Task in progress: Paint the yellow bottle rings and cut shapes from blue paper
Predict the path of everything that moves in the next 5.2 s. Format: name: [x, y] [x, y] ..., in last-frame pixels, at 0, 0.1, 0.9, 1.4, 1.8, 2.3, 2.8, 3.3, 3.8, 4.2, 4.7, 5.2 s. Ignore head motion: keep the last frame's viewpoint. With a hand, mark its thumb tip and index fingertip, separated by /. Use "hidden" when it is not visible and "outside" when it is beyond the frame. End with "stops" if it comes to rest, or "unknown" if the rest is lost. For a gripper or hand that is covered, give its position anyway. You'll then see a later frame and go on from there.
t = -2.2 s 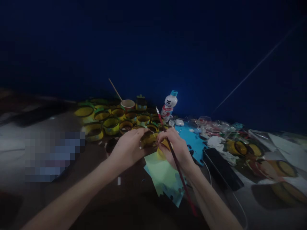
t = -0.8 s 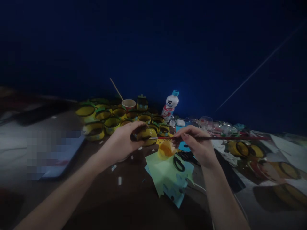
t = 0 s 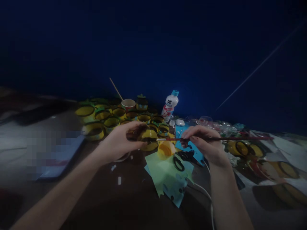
long red paintbrush: [209, 139] [210, 139] [213, 140] [216, 143] [219, 144] [205, 143] [176, 157] [190, 154] [206, 134] [205, 132] [208, 133] [216, 136]
left hand: [148, 142]/[148, 126] [148, 142]/[147, 126] [142, 137]/[145, 124] [142, 136]/[145, 123] [140, 133]/[141, 120] [144, 137]/[144, 122] [152, 147]/[149, 128] [143, 137]/[144, 123] [140, 137]/[144, 121] [144, 140]/[146, 121] [147, 140]/[145, 122] [147, 139]/[143, 120]
right hand: [190, 137]/[187, 138] [191, 137]/[188, 138] [192, 137]/[189, 133] [189, 140]/[187, 140] [192, 142]/[189, 143] [182, 135]/[178, 131] [160, 146]/[162, 142] [169, 134]/[168, 129] [180, 131]/[175, 133] [176, 132]/[171, 134] [184, 132]/[180, 133] [192, 135]/[188, 136]

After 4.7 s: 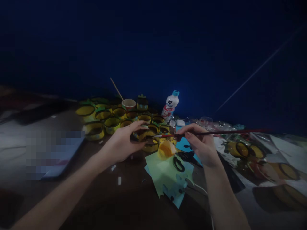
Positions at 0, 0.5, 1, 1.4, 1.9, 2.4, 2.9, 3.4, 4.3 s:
yellow bottle ring with dark rims: [145, 135] [147, 138] [146, 134] [148, 136] [154, 138] [146, 132] stops
long red paintbrush: [209, 134] [217, 137] [214, 136] [185, 160] [183, 159] [201, 142] [210, 144] [210, 142] [213, 137]
left hand: [148, 140]/[146, 122] [147, 139]/[143, 120] [144, 136]/[141, 118] [146, 141]/[149, 124] [154, 147]/[148, 121] [145, 137]/[145, 122] stops
right hand: [185, 132]/[180, 133] [193, 136]/[188, 137] [195, 134]/[189, 137] [162, 146]/[166, 137] [162, 142]/[169, 138] [186, 130]/[178, 126] [177, 140]/[175, 140] [179, 139]/[178, 139] [190, 137]/[188, 138]

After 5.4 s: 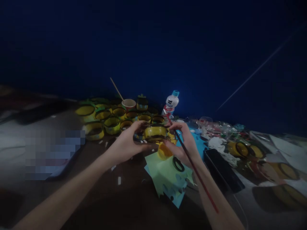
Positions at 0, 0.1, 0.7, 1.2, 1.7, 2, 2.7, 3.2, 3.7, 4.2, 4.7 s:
yellow bottle ring with dark rims: [155, 134] [155, 134] [147, 131] [147, 132] [147, 134] [148, 134] [149, 134] [147, 131] [151, 141] [148, 131] [148, 133]
long red paintbrush: [191, 161] [193, 161] [207, 141] [211, 139] [211, 140] [212, 140] [221, 140] [203, 139] [179, 163] [199, 151] [207, 139]
left hand: [151, 144]/[148, 122] [148, 142]/[148, 124] [141, 136]/[144, 122] [144, 139]/[145, 123] [144, 140]/[145, 123] [144, 141]/[146, 123] [144, 139]/[144, 123] [142, 137]/[145, 122] [154, 148]/[152, 127] [143, 138]/[144, 124] [142, 139]/[144, 125]
right hand: [166, 140]/[170, 129] [165, 140]/[170, 128] [178, 134]/[173, 137] [177, 134]/[175, 137] [181, 137]/[178, 137] [184, 138]/[183, 137] [186, 140]/[185, 141] [187, 131]/[182, 127] [162, 148]/[158, 137] [176, 133]/[172, 123] [175, 138]/[171, 138]

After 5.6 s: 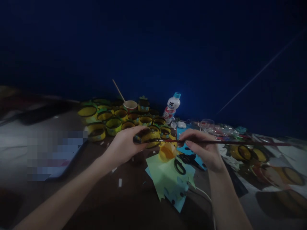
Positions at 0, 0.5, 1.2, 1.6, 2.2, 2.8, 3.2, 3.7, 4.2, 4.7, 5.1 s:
yellow bottle ring with dark rims: [149, 136] [151, 141] [151, 141] [147, 133] [148, 138] [145, 137] [155, 143] [159, 137] [150, 133] stops
long red paintbrush: [221, 142] [220, 143] [229, 143] [231, 149] [214, 171] [218, 179] [199, 171] [191, 171] [205, 149] [224, 153] [224, 152]
left hand: [149, 142]/[147, 128] [152, 143]/[150, 131] [149, 140]/[149, 128] [144, 138]/[145, 124] [150, 145]/[152, 133] [147, 144]/[150, 132] [149, 147]/[153, 134] [156, 149]/[153, 127] [145, 137]/[147, 124] stops
right hand: [186, 141]/[182, 141] [192, 142]/[188, 141] [199, 143]/[194, 144] [195, 144]/[191, 146] [178, 153]/[172, 156] [181, 159]/[173, 160] [172, 143]/[169, 133] [167, 142]/[172, 133] [184, 135]/[177, 129] [181, 144]/[178, 143] [182, 144]/[179, 143]

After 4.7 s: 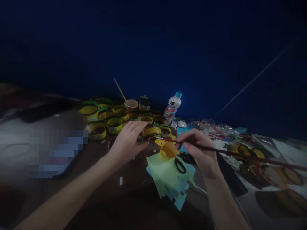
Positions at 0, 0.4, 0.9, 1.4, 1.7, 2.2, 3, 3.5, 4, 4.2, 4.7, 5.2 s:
yellow bottle ring with dark rims: [151, 132] [151, 132] [151, 134] [150, 134] [151, 134] [157, 139] [156, 138] [158, 137] [157, 135] [157, 135] [153, 134] [154, 141]
long red paintbrush: [225, 152] [225, 151] [223, 146] [230, 146] [235, 146] [220, 148] [232, 145] [224, 142] [225, 143] [228, 143] [229, 147] [180, 166]
left hand: [146, 136]/[149, 124] [148, 137]/[150, 124] [149, 139]/[149, 125] [149, 139]/[149, 124] [147, 137]/[148, 123] [151, 142]/[154, 128] [150, 141]/[151, 126] [150, 141]/[150, 124] [151, 138]/[149, 122] [151, 138]/[148, 122] [149, 139]/[151, 125] [156, 147]/[153, 128]
right hand: [183, 143]/[180, 142] [184, 142]/[181, 141] [188, 143]/[185, 142] [193, 143]/[191, 143] [198, 143]/[195, 143] [193, 150]/[190, 152] [205, 147]/[203, 149] [202, 139]/[199, 138] [201, 141]/[197, 141] [204, 140]/[201, 141] [199, 134]/[192, 131] [164, 146]/[163, 138]

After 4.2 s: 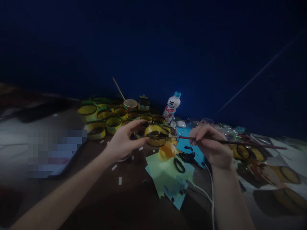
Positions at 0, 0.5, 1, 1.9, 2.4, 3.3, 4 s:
yellow bottle ring with dark rims: [156, 135] [152, 134] [152, 141] [149, 132] [149, 132] [148, 133] [151, 135]
long red paintbrush: [226, 142] [227, 146] [179, 165] [218, 151] [215, 144] [228, 143] [227, 146]
left hand: [149, 137]/[147, 122] [148, 139]/[150, 125] [155, 147]/[152, 128] [144, 136]/[147, 123] [146, 139]/[149, 124] [147, 139]/[149, 124] [148, 141]/[150, 123]
right hand: [203, 140]/[200, 141] [198, 133]/[191, 131] [163, 146]/[162, 138] [182, 140]/[178, 136] [177, 142]/[171, 143] [191, 143]/[185, 145] [187, 138]/[180, 140]

